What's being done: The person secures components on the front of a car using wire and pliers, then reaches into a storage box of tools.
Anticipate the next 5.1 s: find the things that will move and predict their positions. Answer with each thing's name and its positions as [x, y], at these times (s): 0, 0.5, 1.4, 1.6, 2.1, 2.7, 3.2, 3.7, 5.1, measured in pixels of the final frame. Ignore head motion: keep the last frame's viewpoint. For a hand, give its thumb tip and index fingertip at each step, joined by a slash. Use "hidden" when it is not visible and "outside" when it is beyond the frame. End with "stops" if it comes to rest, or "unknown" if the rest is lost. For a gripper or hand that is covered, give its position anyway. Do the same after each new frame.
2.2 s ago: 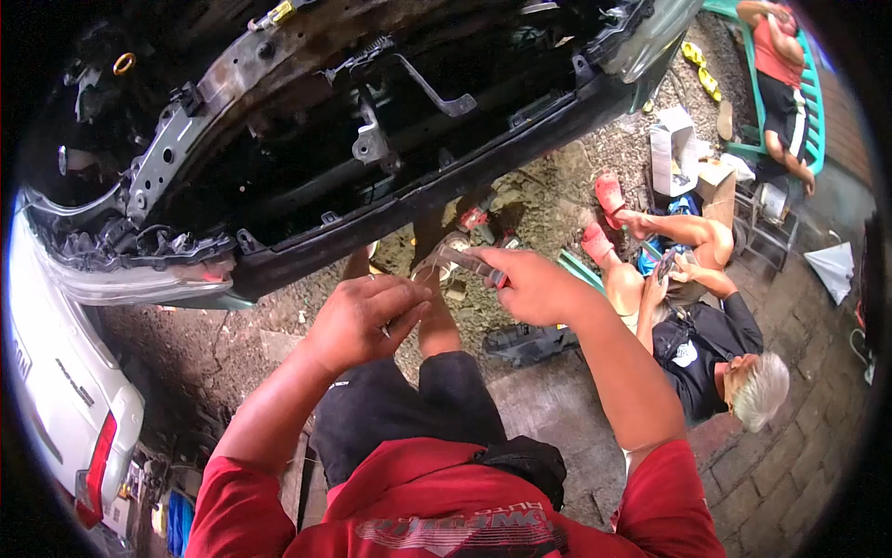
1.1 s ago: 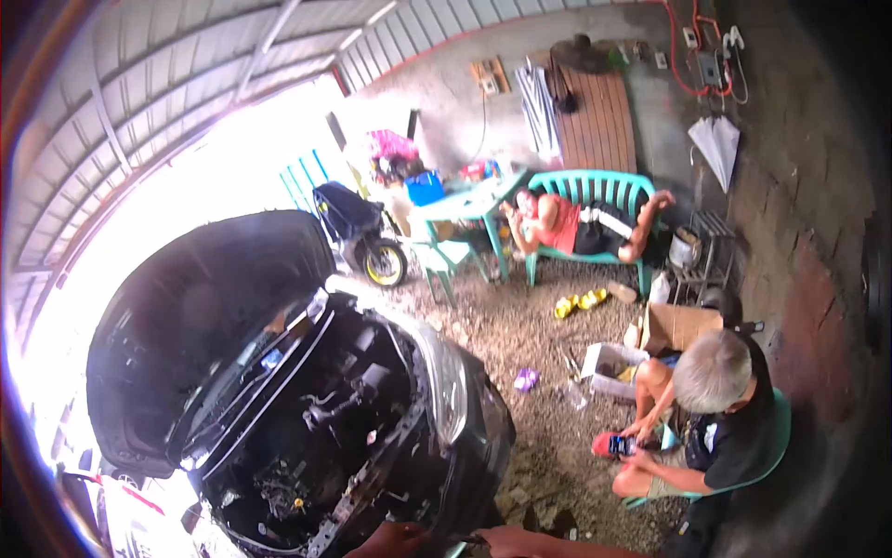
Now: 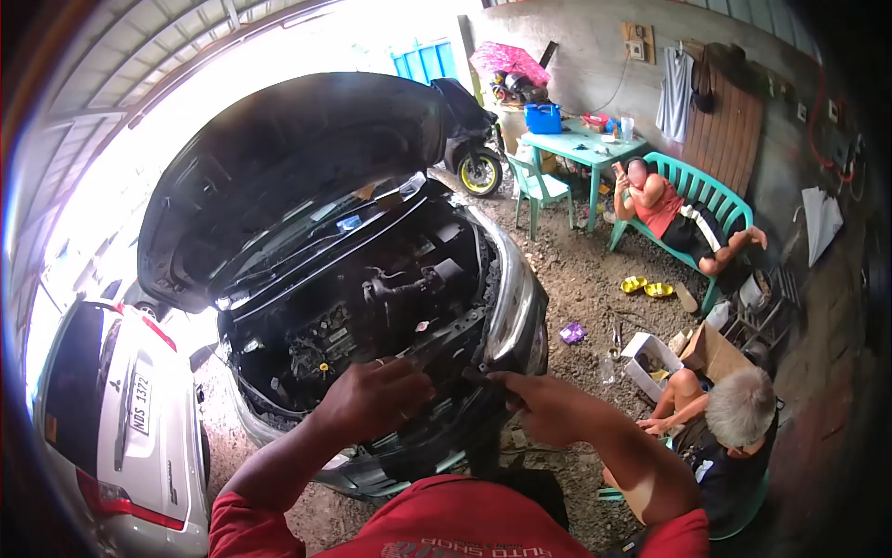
red-handled pliers: [491, 382] [474, 382] hidden hidden [538, 434] [500, 471] [490, 475] [487, 475] [476, 468]
orange-handled screwdriver: hidden hidden hidden hidden [379, 441] [402, 451] stops
left hand: [411, 405]/[427, 389] [403, 412]/[414, 399] [410, 421]/[417, 414] [421, 406]/[413, 407] [408, 413]/[406, 422] [424, 430]/[424, 437] stops
right hand: [524, 411]/[498, 376] [497, 414]/[484, 388] [489, 427]/[477, 391] [490, 433]/[477, 400] [532, 452]/[539, 430] [492, 480]/[502, 471] [482, 482]/[493, 475] [480, 483]/[488, 476] [472, 476]/[476, 465]

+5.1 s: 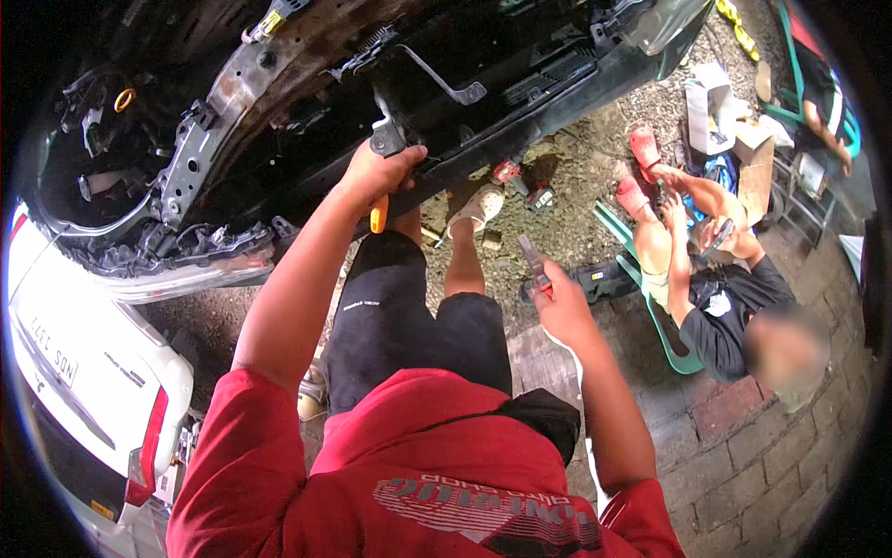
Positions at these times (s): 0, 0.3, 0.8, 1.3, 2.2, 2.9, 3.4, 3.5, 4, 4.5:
red-handled pliers: [538, 271] [536, 272] [537, 270] [541, 269] [548, 277] [560, 292] [578, 304] [577, 306] [582, 317] [577, 318]
orange-handled screwdriver: [379, 209] [378, 210] [375, 216] [369, 212] hidden hidden hidden hidden hidden [368, 225]
left hand: [425, 152]/[411, 158] [430, 159]/[414, 161] [433, 162]/[418, 165] [436, 160]/[431, 158] [454, 163]/[425, 146] [453, 169]/[421, 146] [446, 168]/[420, 161] [442, 166]/[417, 162] [446, 166]/[419, 165] [437, 186]/[422, 180]
right hand: [534, 295]/[537, 261] [530, 295]/[534, 260] [532, 293]/[534, 258] [536, 289]/[540, 254] [549, 297]/[550, 267] [554, 313]/[561, 277] [575, 324]/[578, 291] [575, 326]/[577, 291] [578, 335]/[580, 305] [571, 333]/[575, 302]

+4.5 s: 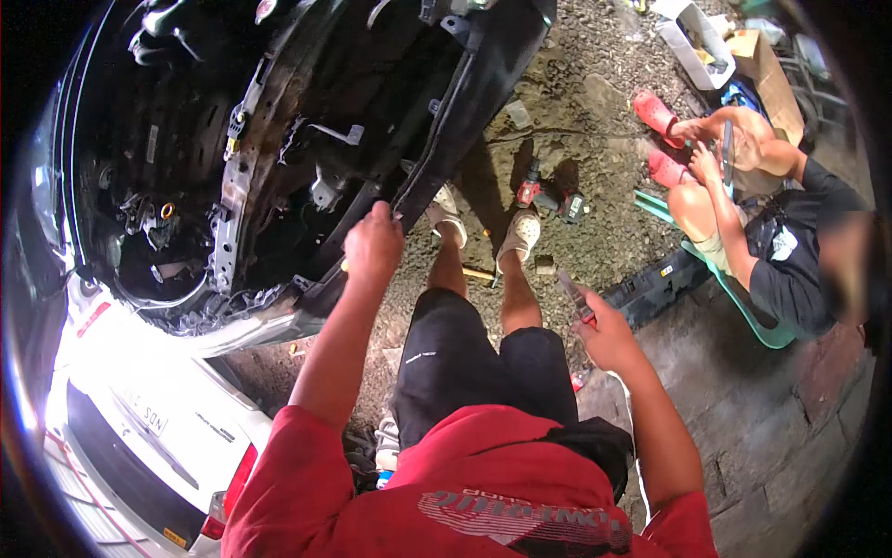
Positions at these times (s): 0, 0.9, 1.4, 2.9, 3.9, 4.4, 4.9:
red-handled pliers: [583, 307] [554, 286] [507, 246] [400, 212] [399, 210] [403, 183] [390, 200]
orange-handled screwdriver: [347, 264] [372, 277] hidden [416, 273] [422, 265] [426, 265] [433, 270]
piece of thin metal wire: hidden [421, 237] [388, 217] [387, 223] [388, 218] [390, 207] [393, 212]
left hand: [397, 217]/[384, 216] [416, 227]/[399, 212] [410, 228]/[398, 211] [393, 222]/[407, 220] [397, 215]/[406, 218] [401, 214]/[409, 204] [414, 211]/[422, 211]
right hand: [579, 326]/[576, 289] [551, 309]/[549, 274] [530, 270]/[509, 235] [415, 218]/[417, 208] [415, 217]/[414, 206] [416, 192]/[421, 173] [403, 205]/[406, 180]

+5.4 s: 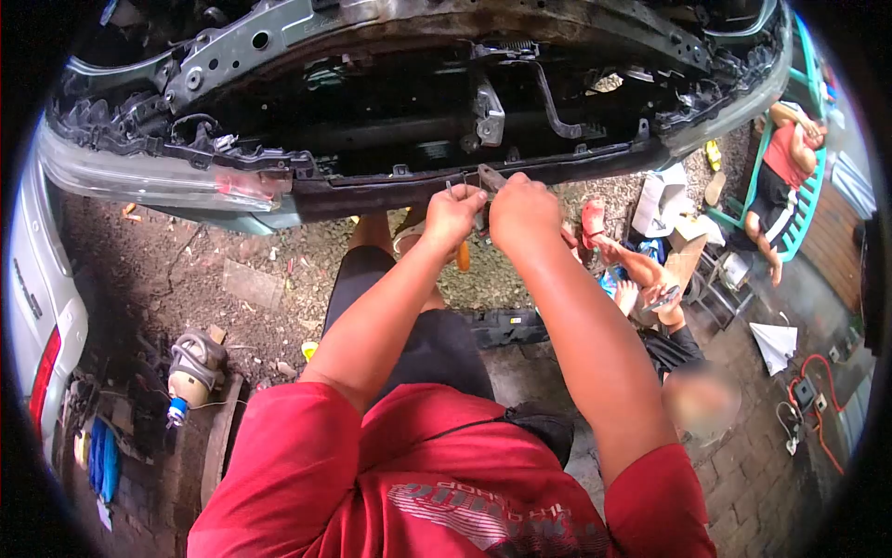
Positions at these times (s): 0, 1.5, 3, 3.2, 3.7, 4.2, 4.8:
red-handled pliers: [496, 181] [531, 177] [527, 193] [538, 187] [519, 192] [516, 194] [506, 189]
right hand: [508, 204]/[524, 189] [557, 196]/[546, 157] [534, 215]/[541, 218] [557, 202]/[548, 201] [529, 213]/[531, 223] [520, 222]/[528, 221] [522, 203]/[522, 199]

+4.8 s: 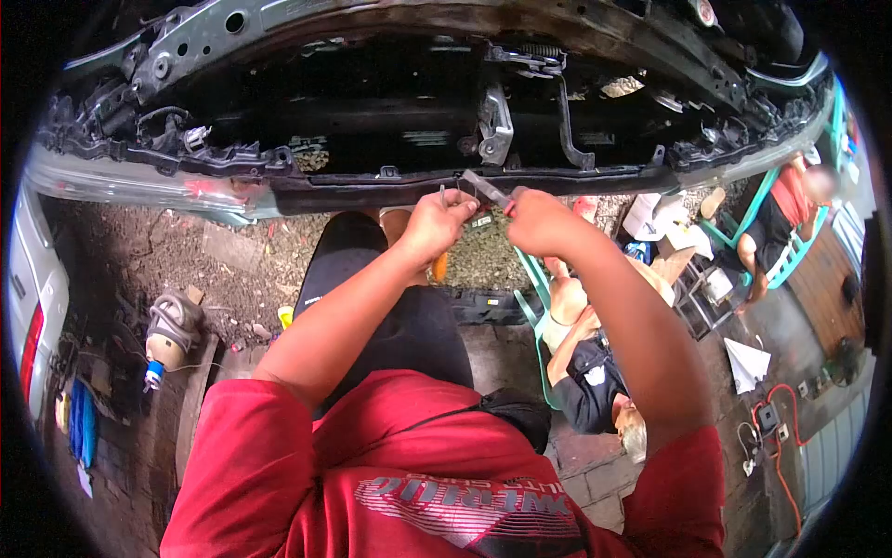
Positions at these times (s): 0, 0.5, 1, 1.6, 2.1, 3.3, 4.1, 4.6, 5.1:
red-handled pliers: [502, 201] [494, 201] [479, 206] [520, 250] [477, 230] [446, 230] [481, 285] [541, 239] [505, 203]
orange-handled screwdriver: [439, 264] [437, 264] [442, 258] [434, 268] [428, 275] [422, 272] [367, 226] [386, 227] [402, 229]
left hand: [476, 202]/[478, 206] [475, 208]/[476, 214] [474, 205]/[479, 209] [474, 215]/[473, 222] [447, 224]/[459, 210] [442, 203]/[458, 212] [459, 231]/[456, 195] [471, 226]/[474, 208] [458, 234]/[466, 212]
right hand: [517, 221]/[516, 212] [507, 227]/[513, 235] [498, 241]/[509, 223] [523, 281]/[505, 268] [470, 251]/[460, 249] [425, 218]/[425, 233] [480, 316]/[479, 301] [557, 266]/[554, 247] [530, 226]/[530, 235]

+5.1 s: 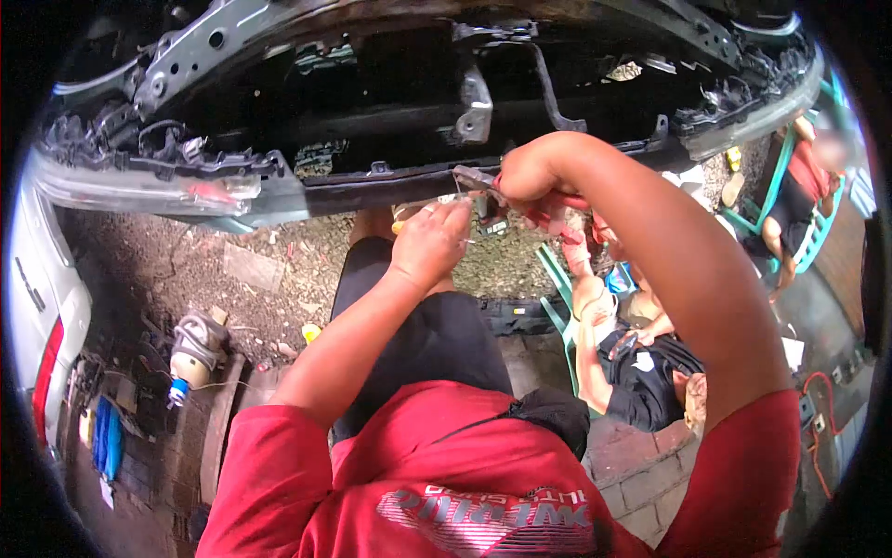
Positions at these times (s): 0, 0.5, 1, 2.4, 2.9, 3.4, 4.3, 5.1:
red-handled pliers: [502, 188] [502, 200] [505, 193] [501, 199] [502, 206] [499, 211] [472, 225] [470, 220]
orange-handled screwdriver: [400, 226] [401, 222] [399, 220] [439, 264] [437, 266] [437, 265] stops
left hand: [459, 227]/[465, 204] [462, 224]/[465, 203] [456, 227]/[464, 206] [479, 201]/[468, 212] [475, 204]/[467, 215] [474, 205]/[467, 216] [466, 211]/[476, 209] [472, 203]/[479, 203]
right hand: [530, 210]/[533, 220] [498, 212]/[513, 222] [521, 212]/[525, 224] [506, 224]/[511, 229] [502, 221]/[497, 230] [499, 219]/[487, 221] [470, 229]/[454, 234] [455, 214]/[452, 222]

